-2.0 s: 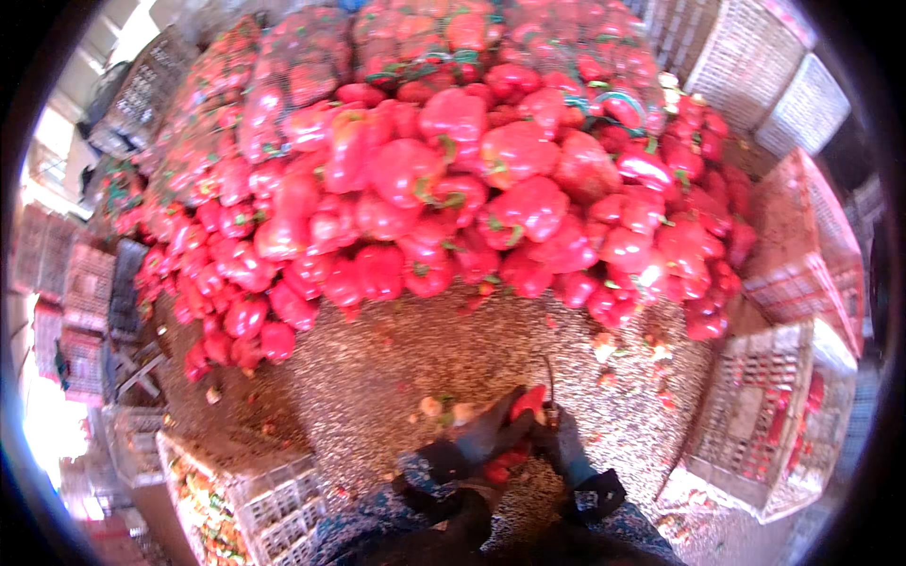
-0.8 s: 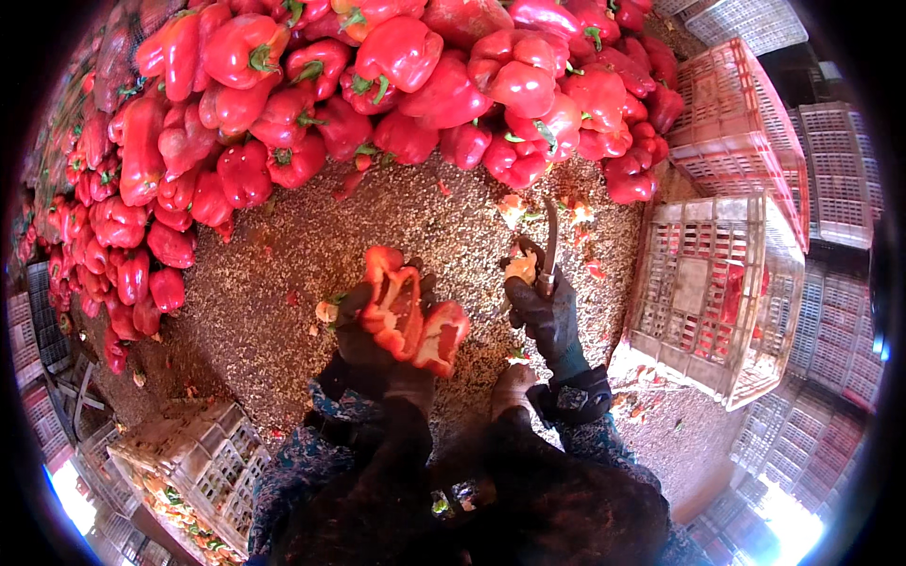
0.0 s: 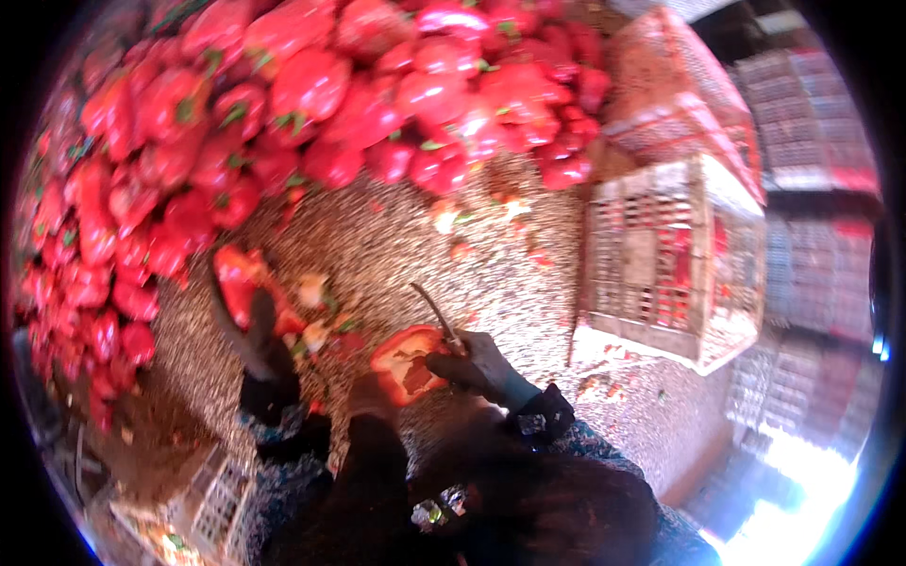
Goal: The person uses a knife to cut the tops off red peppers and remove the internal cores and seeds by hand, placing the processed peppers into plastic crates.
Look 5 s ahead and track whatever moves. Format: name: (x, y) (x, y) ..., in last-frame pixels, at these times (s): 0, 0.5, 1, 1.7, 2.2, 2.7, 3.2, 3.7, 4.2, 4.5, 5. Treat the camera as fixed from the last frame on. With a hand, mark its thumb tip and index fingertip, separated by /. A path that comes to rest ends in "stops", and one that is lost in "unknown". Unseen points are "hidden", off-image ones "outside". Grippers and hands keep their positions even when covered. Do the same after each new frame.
curved knife: (440, 320) (467, 300) (496, 278) (655, 151) (575, 199) (494, 248) (468, 282) (448, 327) (460, 324) (455, 325) (440, 338)
red bell pepper: (252, 289) (423, 318) (462, 315) hidden hidden hidden hidden hidden hidden hidden hidden
red pepper half: (409, 364) (751, 241) hidden hidden hidden hidden hidden hidden hidden hidden hidden
red bell pepper: (565, 171) (565, 171) (565, 171) (565, 171) (507, 211) (435, 257) (427, 298) (425, 311) (426, 310) (423, 311) (418, 312)
left hand: (257, 297)/(227, 256) (405, 314)/(404, 277) (380, 304)/(376, 273) (339, 299)/(338, 276) (348, 284)/(348, 262) (421, 267)/(402, 236) (409, 319)/(393, 289) (411, 316)/(391, 295) (429, 332)/(392, 296) (431, 337)/(389, 300) (411, 323)/(378, 300)
right hand: (439, 361)/(440, 357) (660, 308)/(674, 273) (498, 313)/(487, 324) (631, 169)/(629, 156) (539, 222)/(534, 210) (480, 271)/(471, 267) (456, 303)/(450, 284) (463, 354)/(459, 345) (465, 354)/(456, 350) (454, 366)/(452, 356) (448, 367)/(448, 352)

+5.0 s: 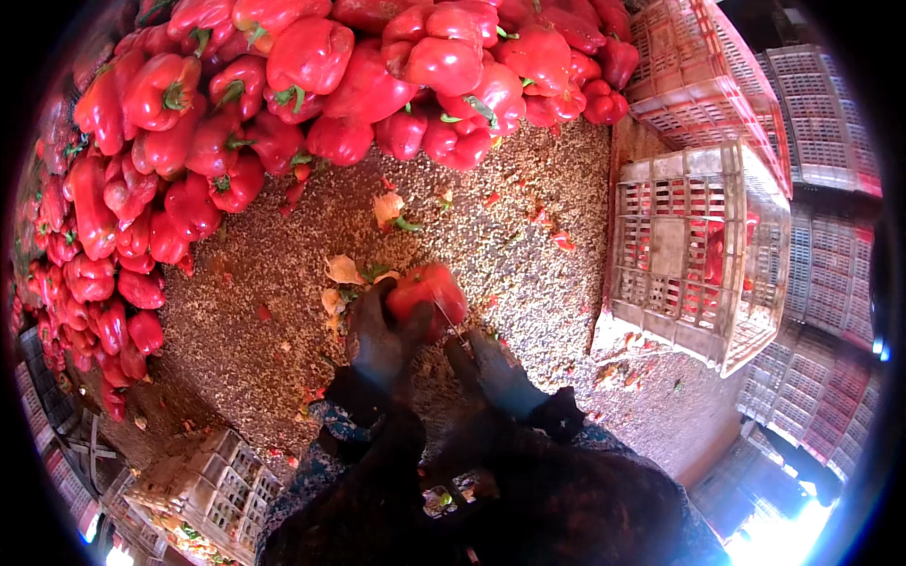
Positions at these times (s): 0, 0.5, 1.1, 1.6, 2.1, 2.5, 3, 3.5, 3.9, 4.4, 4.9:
curved knife: (452, 324) hidden hidden hidden hidden hidden hidden (512, 283) (513, 268) (555, 246) (506, 248)
red bell pepper: (428, 297) (436, 301) (434, 301) (435, 296) (415, 304) (421, 305) (427, 309) (451, 318) (454, 319) (496, 273) (435, 264)
red pepper half: hidden hidden hidden hidden hidden hidden hidden (418, 344) (416, 357) (405, 321) (393, 264)
left hand: (420, 310)/(385, 284) (428, 309)/(398, 286) (425, 304)/(397, 284) (427, 311)/(411, 272) (377, 310)/(419, 282) (378, 303)/(419, 286) (417, 320)/(412, 277) (428, 363)/(415, 304) (432, 373)/(418, 312) (420, 338)/(388, 276) (414, 291)/(426, 261)
right hand: (458, 355)/(460, 338) (456, 356)/(465, 346) (471, 351)/(469, 341) (471, 350)/(479, 342) (467, 358)/(466, 343) (469, 347)/(461, 329) (469, 350)/(500, 276) (485, 339)/(485, 284) (490, 316)/(482, 310) (533, 287)/(518, 281) (482, 284)/(484, 270)

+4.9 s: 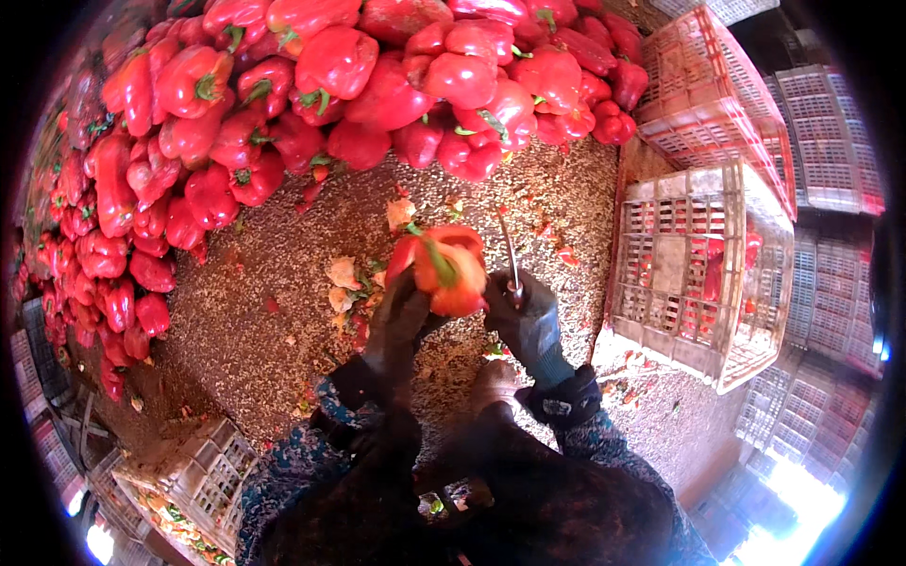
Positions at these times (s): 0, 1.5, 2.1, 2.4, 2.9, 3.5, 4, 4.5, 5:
curved knife: (511, 258) (469, 331) (471, 307) (482, 289) (506, 289) (538, 289) (472, 283) (819, 343) hidden
red bell pepper: (442, 269) (445, 313) (435, 299) (427, 292) (425, 289) (404, 298) (446, 344) (800, 270) hidden
red pepper half: (402, 260) (402, 255) (402, 255) (402, 255) (402, 255) (402, 255) (402, 255) (406, 260) (421, 288)
pepper core with green stem: hidden (455, 356) (451, 335) (437, 351) (450, 326) (510, 317) (501, 321) (493, 325) (493, 325)
left hand: (420, 291)/(434, 265) (439, 324)/(440, 300) (438, 330)/(445, 315) (435, 335)/(445, 322) (434, 326)/(438, 293) (405, 313)/(415, 290) (441, 353)/(459, 338) (404, 264)/(382, 230) (404, 279)/(402, 262)
right hand: (486, 291)/(488, 278) (453, 377)/(451, 339) (434, 354)/(436, 326) (451, 324)/(447, 316) (429, 348)/(433, 308) (496, 325)/(510, 290) (465, 333)/(461, 312) (756, 327)/(763, 311) (548, 266)/(558, 250)

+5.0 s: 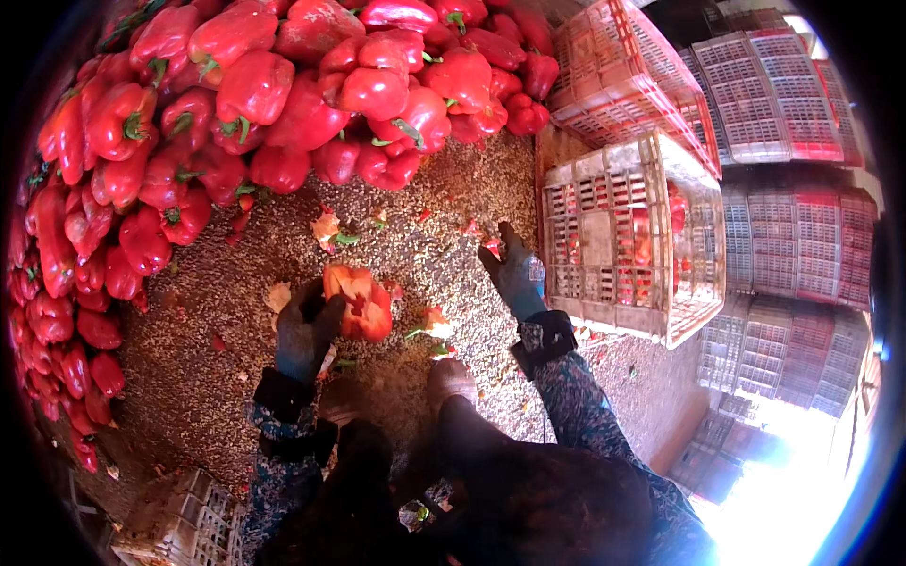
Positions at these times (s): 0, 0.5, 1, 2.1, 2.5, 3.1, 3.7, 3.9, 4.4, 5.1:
curved knife: hidden hidden hidden (522, 307) (490, 303) (475, 301) (446, 321) (425, 318) (409, 324) (407, 262)
red pepper half: (358, 301) (424, 277) hidden hidden hidden hidden hidden hidden hidden hidden
red bell pepper: (106, 374) (106, 374) (106, 374) (106, 374) (124, 370) (153, 348) (139, 343) (139, 343) (186, 287) (320, 248)
red bell pepper: (76, 368) (76, 368) (76, 368) (76, 368) (89, 361) (128, 403) (164, 392) (188, 374) (293, 372) (293, 372)
red bell pepper: hidden hidden hidden (99, 402) (99, 402) (99, 402) (122, 367) (139, 400) stops
left hand: (341, 296)/(336, 280) (416, 260)/(422, 236) (394, 312)/(371, 247) (94, 395)/(84, 409) (106, 370)/(80, 363) (105, 400)/(97, 409) (149, 386)/(139, 379) (161, 359)/(142, 349) (202, 286)/(173, 274) (327, 264)/(294, 257)
right hand: (478, 261)/(485, 244) (510, 297)/(506, 289) (706, 321)/(701, 312) (501, 338)/(501, 319) (477, 335)/(476, 321) (462, 339)/(464, 325) (431, 357)/(437, 336) (418, 355)/(419, 334) (412, 353)/(406, 335) (394, 290)/(391, 286)

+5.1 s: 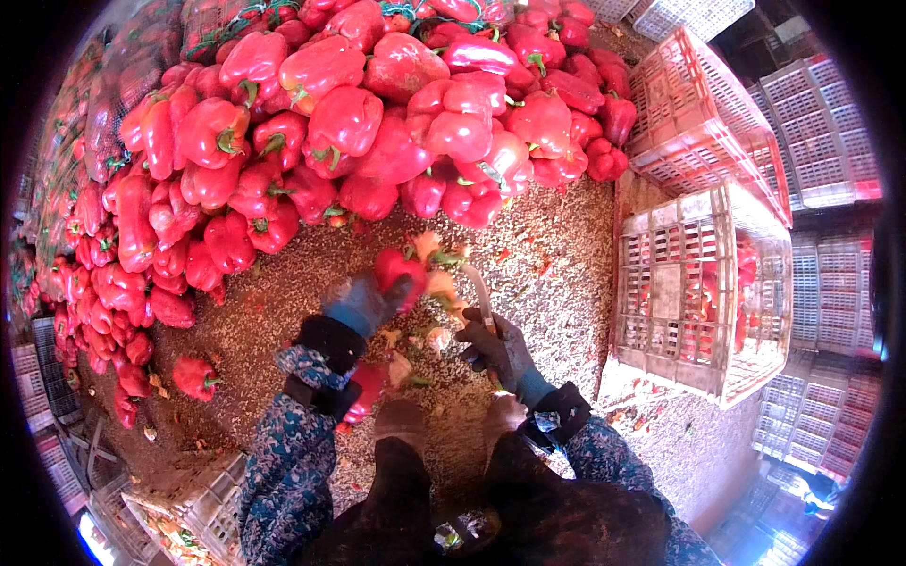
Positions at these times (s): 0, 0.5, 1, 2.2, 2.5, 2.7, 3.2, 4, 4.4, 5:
curved knife: (483, 299) (449, 291) (437, 296) (462, 278) (445, 290) (447, 318) (482, 294) (406, 398) (437, 367) (472, 339)
red bell pepper: (401, 276) (419, 290) (418, 290) (427, 296) (422, 315) (426, 341) (436, 371) (448, 349) (445, 356) (420, 360)
left hand: (406, 291)/(375, 280) (419, 289)/(395, 274) (421, 291)/(403, 285) (424, 294)/(400, 268) (429, 331)/(411, 293) (434, 365)/(413, 312) (407, 372)/(413, 335) (425, 373)/(426, 328) (423, 352)/(445, 357) (408, 333)/(440, 328)
right hand: (467, 324)/(465, 320) (441, 318)/(442, 320) (433, 322)/(445, 323) (448, 306)/(462, 276) (432, 336)/(440, 289) (439, 371)/(438, 329) (484, 349)/(462, 329) (437, 410)/(442, 392) (437, 415)/(439, 403) (448, 393)/(440, 371)

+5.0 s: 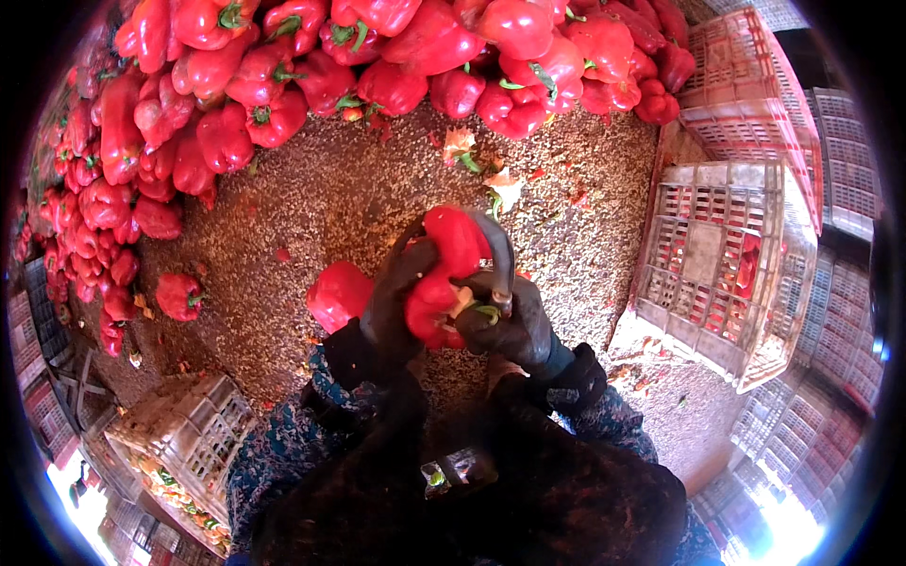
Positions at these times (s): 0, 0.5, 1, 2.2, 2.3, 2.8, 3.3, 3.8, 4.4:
curved knife: (500, 259) (505, 241) (696, 271) (827, 325) hidden hidden hidden (446, 251) (432, 222)
red bell pepper: (446, 276) (468, 306) (624, 284) (541, 295) (573, 309) (748, 302) hidden hidden hidden
red bell pepper: (341, 296) (341, 296) (341, 296) (341, 296) (341, 296) (341, 296) (371, 259) (381, 253) (392, 251)
left hand: (427, 242)/(465, 241) (470, 315)/(464, 238) (349, 254)/(334, 213) (521, 273)/(554, 290) (558, 299)/(589, 274) (389, 298)/(345, 239) (384, 264)/(340, 227) (382, 255)/(347, 227) (398, 268)/(376, 203)
right hand: (465, 320)/(456, 293) (505, 291)/(485, 265) (675, 309)/(652, 271) (772, 322)/(769, 304) (708, 324)/(699, 305) (626, 329)/(617, 308) (637, 308)/(634, 285) (446, 300)/(445, 283) (425, 257)/(429, 243)

